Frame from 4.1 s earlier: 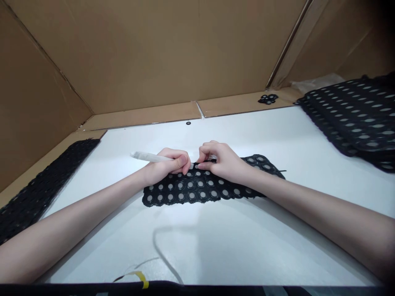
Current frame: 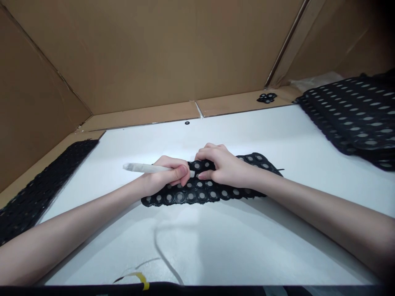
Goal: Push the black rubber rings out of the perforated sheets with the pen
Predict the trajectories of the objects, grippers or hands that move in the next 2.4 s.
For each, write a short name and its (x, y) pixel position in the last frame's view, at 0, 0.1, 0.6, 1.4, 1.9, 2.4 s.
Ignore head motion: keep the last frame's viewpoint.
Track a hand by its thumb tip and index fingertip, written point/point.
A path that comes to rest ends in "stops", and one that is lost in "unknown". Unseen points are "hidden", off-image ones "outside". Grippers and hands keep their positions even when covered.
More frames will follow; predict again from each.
right hand: (200, 174)/(200, 169) (200, 175)/(200, 169) (199, 174)/(200, 170) (198, 174)/(200, 170) (199, 174)/(200, 170) (197, 182)/(199, 169)

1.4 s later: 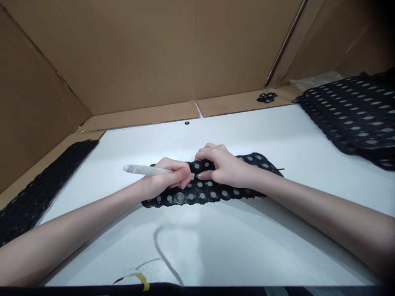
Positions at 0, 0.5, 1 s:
right hand: (198, 174)/(200, 170) (199, 175)/(200, 170) (197, 182)/(199, 169)

